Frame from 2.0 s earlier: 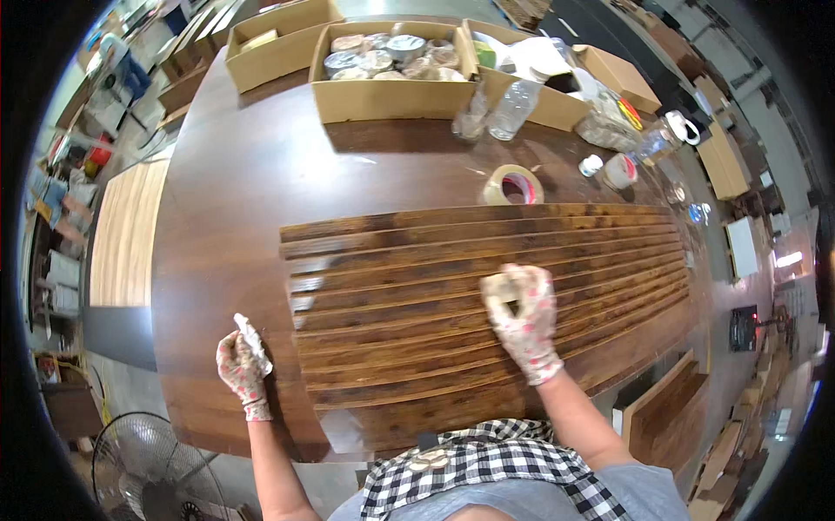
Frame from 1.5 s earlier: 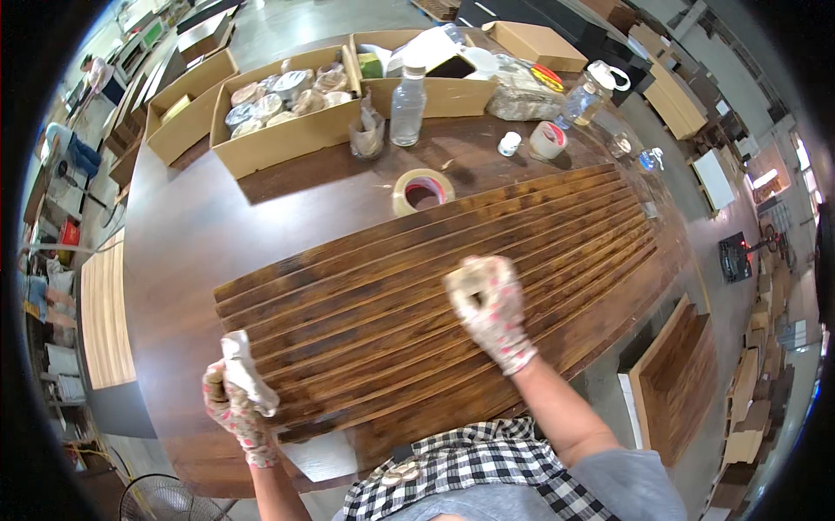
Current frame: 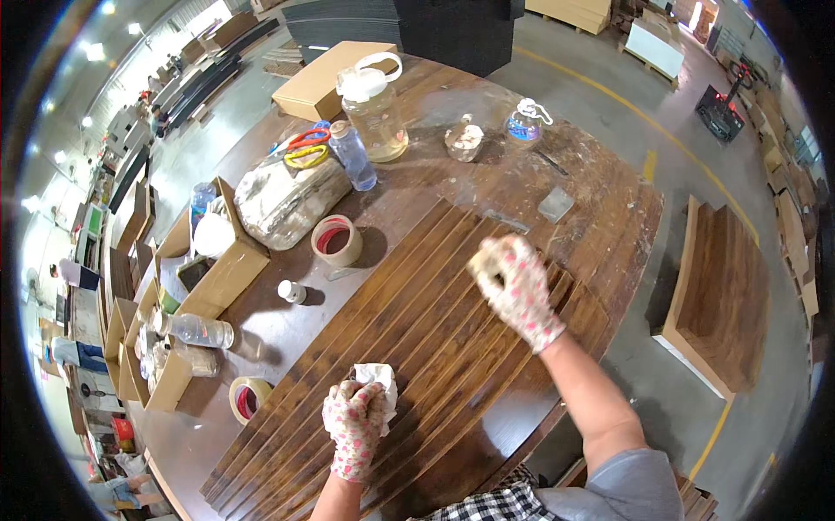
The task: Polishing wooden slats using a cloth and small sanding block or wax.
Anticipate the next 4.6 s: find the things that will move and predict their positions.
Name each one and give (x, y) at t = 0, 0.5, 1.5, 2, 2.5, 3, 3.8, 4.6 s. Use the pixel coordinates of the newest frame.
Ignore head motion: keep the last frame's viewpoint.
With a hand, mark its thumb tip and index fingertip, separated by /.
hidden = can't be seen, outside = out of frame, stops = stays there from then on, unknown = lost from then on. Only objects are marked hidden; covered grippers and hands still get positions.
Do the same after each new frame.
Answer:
white cloth: (377, 388) (480, 260) (340, 425) (303, 456) (260, 497) (243, 512) outside outside
small tan sanding block: (487, 266) (556, 257) (514, 263) (406, 389) (344, 450) (284, 503) outside (272, 508)
left hand: (378, 397)/(377, 387) (486, 277)/(479, 270) (342, 436)/(340, 428) (307, 465)/(303, 460) (261, 503)/(258, 501) (245, 517)/(241, 515) outside outside
right hand: (478, 266)/(486, 247) (552, 269)/(573, 245) (510, 272)/(513, 246) (406, 398)/(397, 376) (347, 458)/(333, 441) (290, 506)/(272, 494) outside (275, 510)/(261, 501)

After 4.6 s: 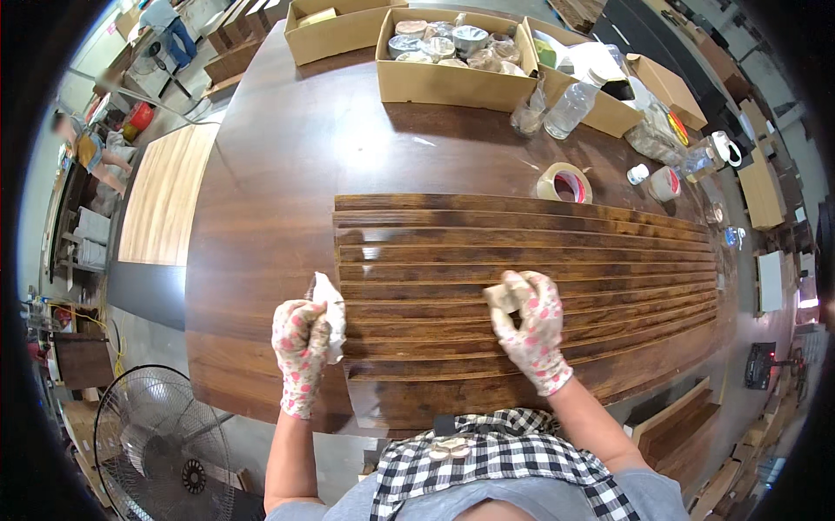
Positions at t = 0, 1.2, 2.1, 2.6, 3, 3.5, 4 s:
white cloth: (330, 313) (346, 310) (472, 300) (413, 301) (541, 292) (671, 274) (677, 281)
small tan sanding block: (502, 297) (407, 307) (585, 321) (580, 321) (666, 328) (680, 331) (683, 340)
left hand: (322, 320)/(317, 310) (333, 312)/(332, 300) (474, 295)/(460, 304) (414, 301)/(416, 298) (537, 292)/(542, 290) (676, 278)/(675, 280) (678, 278)/(676, 276)
right hand: (489, 302)/(503, 279) (404, 316)/(403, 290) (581, 333)/(604, 311) (572, 331)/(600, 310) (657, 333)/(673, 319) (682, 342)/(688, 331) (685, 353)/(684, 338)

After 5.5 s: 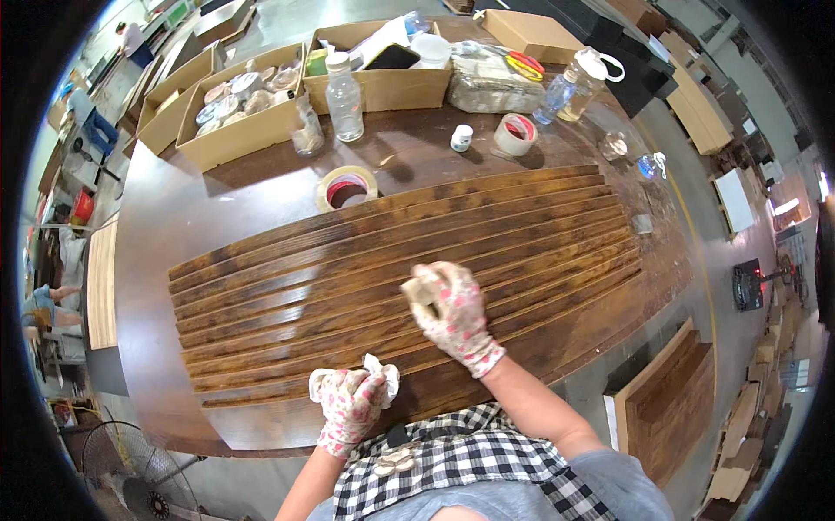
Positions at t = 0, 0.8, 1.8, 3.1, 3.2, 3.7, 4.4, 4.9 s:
white cloth: (377, 378) (387, 377) (357, 376) (350, 312) (294, 324) (308, 415) stops
small tan sanding block: (419, 290) (400, 299) (342, 314) (481, 274) (446, 281) (304, 343) (222, 355) (227, 346)
left hand: (381, 388)/(384, 378) (390, 390)/(391, 380) (402, 390)/(400, 380) (356, 315)/(358, 302) (292, 329)/(293, 323) (315, 427)/(313, 417) stops
right hand: (418, 295)/(425, 271) (394, 308)/(395, 274) (349, 316)/(347, 290) (483, 287)/(494, 255) (450, 295)/(456, 260) (316, 355)/(298, 321) (226, 364)/(208, 340) (229, 352)/(214, 332)

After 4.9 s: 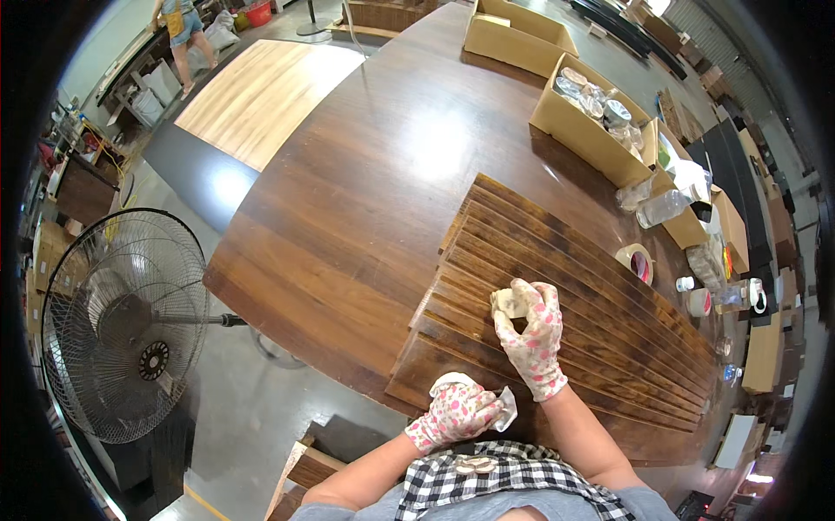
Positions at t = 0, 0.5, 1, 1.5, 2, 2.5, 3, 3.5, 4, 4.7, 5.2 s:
white cloth: (496, 405) (490, 405) (490, 403) (522, 407) (549, 408) (585, 416) (595, 420) (602, 420) (634, 409) (684, 405) (625, 379)
small tan sanding block: (509, 302) (559, 329) (594, 350) (635, 371) (652, 377) (661, 383) (669, 394) (702, 406) (700, 403) (691, 430) (693, 428)
left hand: (491, 418)/(493, 410) (489, 416)/(492, 406) (488, 410)/(493, 401) (517, 414)/(525, 405) (540, 416)/(556, 406) (577, 425)/(592, 415) (588, 427)/(600, 421) (601, 421)/(606, 414) (634, 402)/(642, 399) (686, 402)/(688, 397) (623, 376)/(632, 376)
right hand: (494, 305)/(510, 279) (550, 330)/(570, 313) (584, 347)/(603, 339) (630, 365)/(642, 366) (651, 372)/(661, 373) (658, 380)/(666, 377) (667, 392)/(675, 388) (700, 405)/(708, 403) (698, 400)/(706, 400) (689, 432)/(693, 434) (693, 432)/(697, 433)

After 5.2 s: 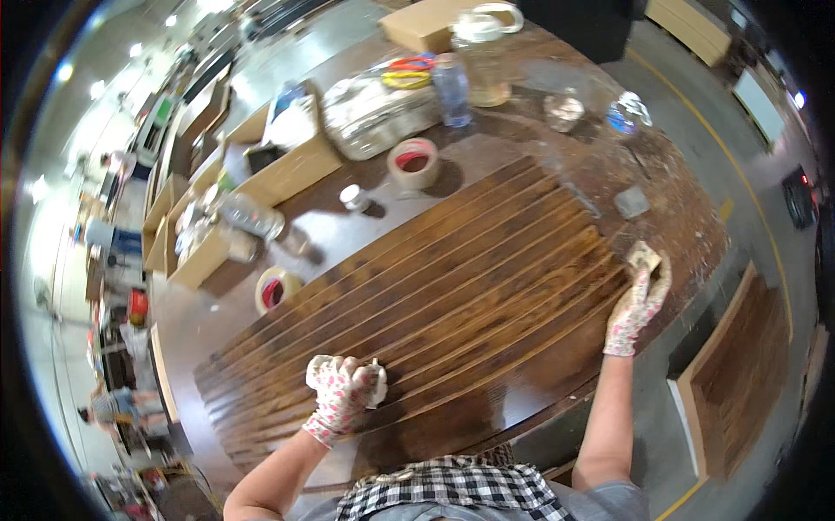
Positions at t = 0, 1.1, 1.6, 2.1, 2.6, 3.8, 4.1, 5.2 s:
white cloth: (367, 382) (248, 453) (248, 452) (250, 453) (263, 469) (351, 440) (347, 440) (583, 274)
small tan sanding block: (643, 258) (261, 431) (240, 436) (267, 427) (312, 411) (411, 368) (483, 326) (615, 303)
left hand: (375, 374)/(373, 372) (241, 448)/(239, 448) (245, 448)/(243, 447) (246, 448)/(243, 448) (262, 467)/(257, 464) (351, 438)/(346, 434) (347, 429)/(344, 434) (588, 272)/(584, 258)
right hand: (644, 266)/(661, 252) (270, 436)/(248, 419) (246, 437)/(228, 426) (269, 427)/(257, 414) (309, 410)/(307, 400) (402, 370)/(404, 356) (492, 320)/(497, 309) (610, 315)/(632, 300)

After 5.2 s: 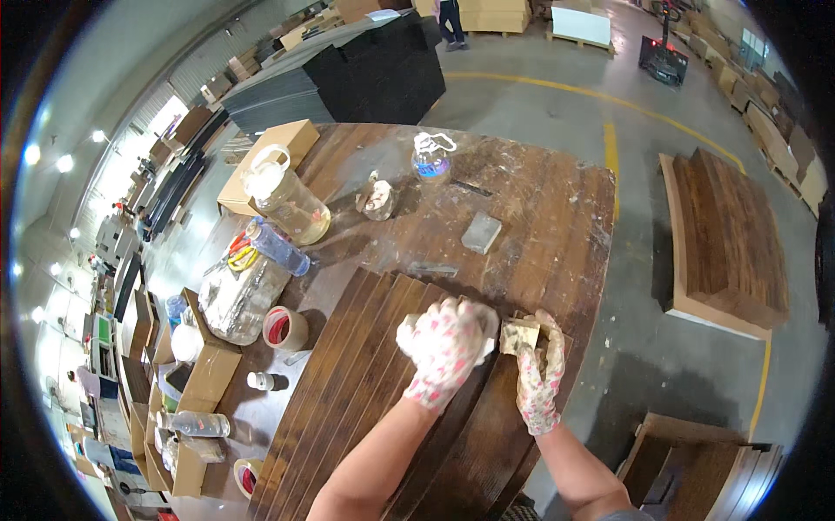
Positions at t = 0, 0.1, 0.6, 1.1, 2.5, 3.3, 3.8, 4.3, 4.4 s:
white cloth: (475, 331) (487, 304) (411, 443) outside outside outside outside outside outside
small tan sanding block: (519, 336) (521, 336) (518, 315) (410, 446) outside outside outside outside outside
left hand: (478, 325)/(466, 316) (484, 297)/(476, 295) (410, 442)/(406, 432) outside outside outside outside outside outside
right hand: (520, 350)/(537, 319) (520, 350)/(538, 317) (520, 328)/(537, 297) (410, 460)/(421, 416) outside outside outside outside outside

